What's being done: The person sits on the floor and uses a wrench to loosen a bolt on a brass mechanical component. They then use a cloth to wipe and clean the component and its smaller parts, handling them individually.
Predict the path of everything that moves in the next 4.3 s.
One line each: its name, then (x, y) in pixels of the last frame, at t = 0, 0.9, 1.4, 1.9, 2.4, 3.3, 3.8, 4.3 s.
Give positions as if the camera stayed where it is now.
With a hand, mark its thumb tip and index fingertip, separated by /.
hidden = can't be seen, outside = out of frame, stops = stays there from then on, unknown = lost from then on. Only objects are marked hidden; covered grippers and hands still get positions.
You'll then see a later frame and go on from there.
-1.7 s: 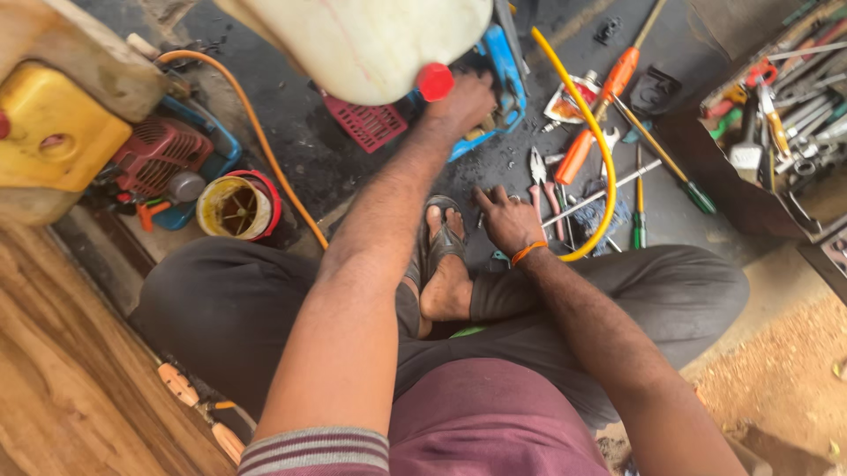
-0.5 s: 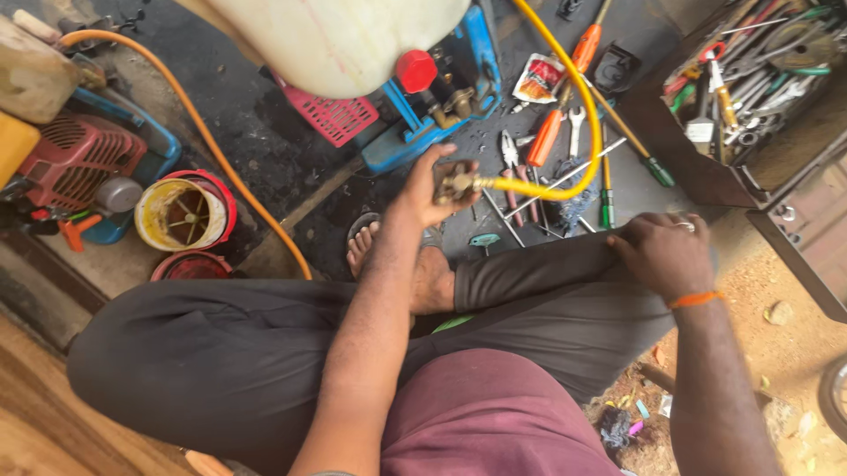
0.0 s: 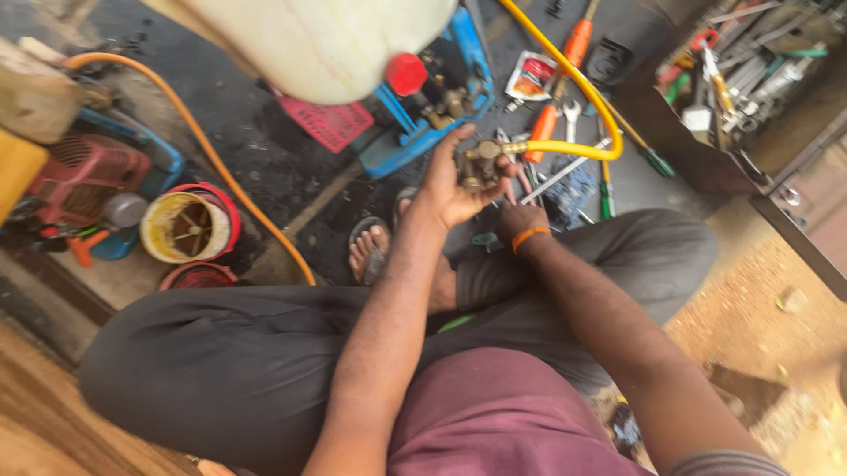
brass pump head with yellow hose: (484, 164) (418, 98) (460, 114) (526, 145) (563, 219) (584, 235) (588, 236) (557, 215)
T-handle socket wrench: hidden (619, 237) (672, 222) (727, 201) (836, 158) (780, 217) (766, 240) (772, 201)
left hand: (468, 128)/(497, 147) (411, 75)/(439, 86) (450, 102)/(485, 107) (520, 114)/(572, 132) (569, 194)/(597, 207) (593, 216)/(607, 229) (597, 210)/(610, 229) (553, 179)/(571, 207)
right hand: (503, 224)/(507, 214) (637, 283)/(641, 280) (624, 239)/(628, 235) (779, 197)/(750, 202) outside outside outside outside

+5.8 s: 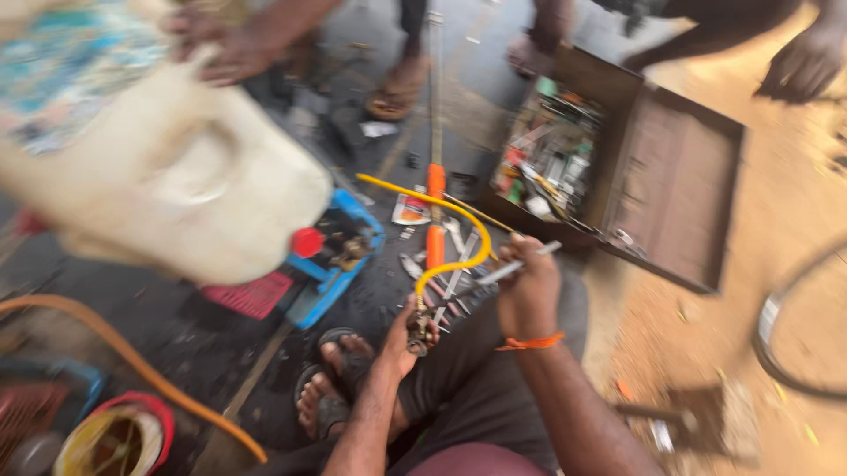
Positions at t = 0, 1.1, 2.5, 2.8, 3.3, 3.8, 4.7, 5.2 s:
brass pump head with yellow hose: (421, 331) (429, 325) (402, 302) (411, 311) (409, 299) (413, 296) (423, 302) (429, 311)
T-handle socket wrench: (492, 280) (476, 300) (429, 221) (438, 232) (480, 227) (480, 251) (487, 273) (505, 277)
left hand: (410, 296)/(429, 312) (412, 285)/(432, 302) (384, 270)/(411, 291) (396, 276)/(420, 293) (394, 266)/(422, 288) (394, 263)/(428, 283) (414, 269)/(434, 288) (424, 277)/(438, 302)
right hand: (523, 234)/(519, 240) (490, 270)/(469, 234) (486, 164)/(454, 188) (464, 177)/(439, 188) (552, 168)/(525, 177) (534, 186)/(507, 214) (523, 214)/(510, 198) (522, 279)/(492, 263)

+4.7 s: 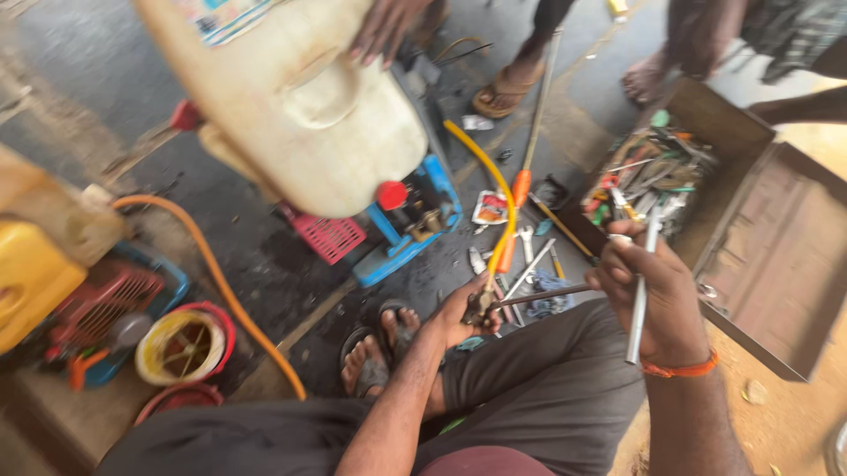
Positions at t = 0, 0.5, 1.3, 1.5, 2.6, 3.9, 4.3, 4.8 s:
T-handle socket wrench: (569, 291) (592, 298) (547, 253) (545, 239) (570, 222) (553, 245) (586, 228) (562, 252)
left hand: (480, 272)/(494, 296) (485, 284)/(492, 312) (475, 272)/(494, 301) (472, 266)/(494, 290) (464, 258)/(488, 281) (469, 263)/(496, 284) (472, 265)/(496, 284) (477, 266)/(496, 290)
right hand: (624, 243)/(613, 225) (612, 304)/(582, 281) (597, 199)/(581, 173) (585, 226)/(593, 180) (556, 209)/(610, 177) (615, 188)/(588, 183) (630, 179)/(587, 186) (662, 185)/(613, 209)

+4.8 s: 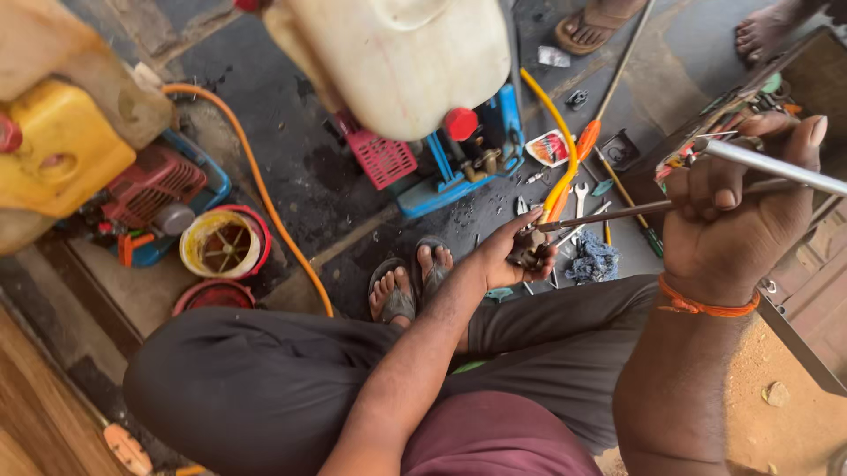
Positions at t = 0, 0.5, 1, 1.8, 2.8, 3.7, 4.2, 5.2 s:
T-handle socket wrench: (655, 206) (644, 199) (664, 203) (636, 194) (614, 211) (618, 182) (617, 196) (691, 196)
left hand: (530, 209)/(545, 238) (537, 206)/(548, 237) (551, 205)/(563, 236) (544, 208)/(551, 240) (535, 206)/(548, 237) (532, 203)/(548, 237) (533, 207)/(547, 239) (518, 210)/(529, 234)
right hand: (822, 144)/(742, 164) (773, 134)/(712, 148) (819, 126)/(772, 120) (752, 117)/(701, 115) (750, 136)/(687, 103) (731, 108)/(688, 93) (733, 99)/(657, 112) (822, 142)/(769, 147)

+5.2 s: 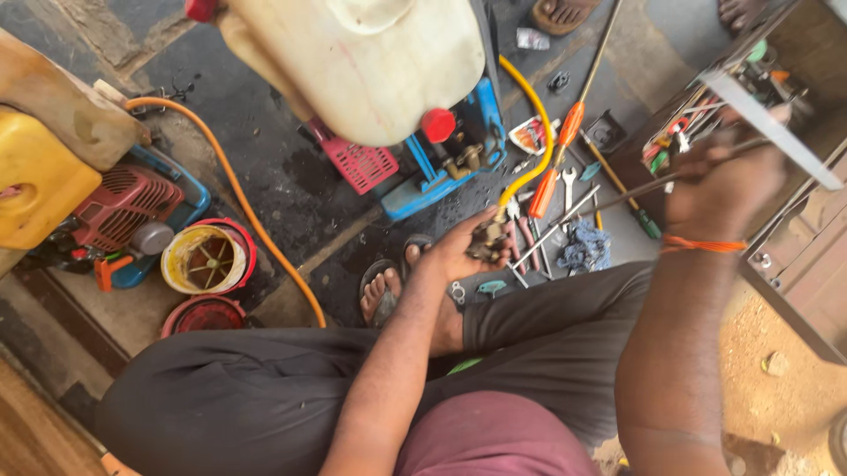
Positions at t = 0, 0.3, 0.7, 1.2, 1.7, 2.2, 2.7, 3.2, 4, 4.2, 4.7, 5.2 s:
brass pump head with yellow hose: (488, 242) (483, 233) (485, 225) (475, 228) (477, 229) (484, 235) (487, 240) (474, 234) (482, 221) (489, 225) (526, 205) (520, 203)
T-handle socket wrench: (662, 180) (590, 238) (565, 197) (594, 198) stops
left hand: (491, 206)/(504, 229) (477, 200)/(493, 222) (471, 192)/(494, 216) (470, 193)/(493, 212) (475, 195)/(494, 211) (481, 204)/(497, 222) (475, 200)/(488, 223) (463, 202)/(475, 229) (473, 200)/(485, 215) (478, 209)/(491, 219) (476, 203)/(488, 217) (477, 189)/(487, 197)
right hand: (783, 121)/(731, 129) (622, 159)/(606, 174) (575, 169)/(582, 171) (489, 229)/(495, 223) (491, 234)/(495, 225) (503, 212)/(498, 204) (477, 227)/(485, 211) (508, 203)/(501, 208) (494, 196)/(486, 210) (493, 196)/(484, 212) (535, 180)/(522, 195) (522, 189)/(543, 186)

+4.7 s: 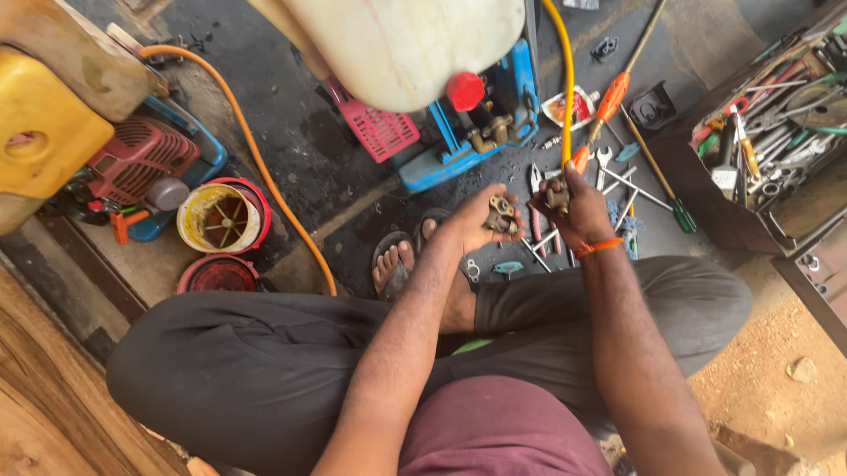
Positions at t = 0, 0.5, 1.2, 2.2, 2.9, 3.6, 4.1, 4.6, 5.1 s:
small brass cylinder block: (500, 216) (504, 210) (503, 214) (496, 218) (495, 221) (487, 229) (499, 206) (484, 210) (495, 201)
left hand: (504, 190)/(516, 205) (506, 175)/(517, 184) (511, 172)/(518, 199) (499, 187)/(514, 205) (497, 191)/(508, 206) (490, 199)/(498, 210) (510, 201)/(504, 194) (474, 190)/(485, 199) (484, 187)/(493, 191)
right hand: (571, 169)/(555, 184) (556, 176)/(579, 175) (493, 212)/(514, 207) (512, 218)/(513, 215) (502, 247)/(495, 212) (475, 244)/(483, 211) (511, 192)/(501, 197) (532, 185)/(533, 170) (516, 212)/(513, 205)

